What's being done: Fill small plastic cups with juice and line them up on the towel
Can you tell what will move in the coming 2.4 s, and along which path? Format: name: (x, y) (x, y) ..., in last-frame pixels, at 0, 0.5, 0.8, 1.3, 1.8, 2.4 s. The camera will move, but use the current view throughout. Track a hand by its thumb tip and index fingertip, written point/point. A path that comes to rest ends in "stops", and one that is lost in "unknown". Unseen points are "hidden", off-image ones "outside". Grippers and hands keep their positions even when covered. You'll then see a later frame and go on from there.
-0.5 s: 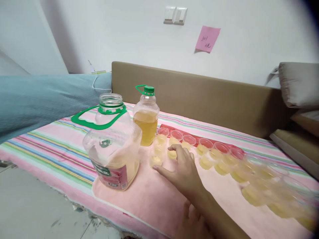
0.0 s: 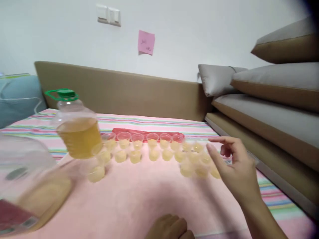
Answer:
stack of empty clear plastic cups: (243, 163) (243, 163) (243, 163) (254, 160) (220, 164) (178, 184)
right hand: (211, 147)/(213, 142) (252, 160)/(271, 154) (239, 162)/(260, 158) (248, 160)/(275, 156) (219, 174)/(237, 157) (183, 195)/(191, 173)

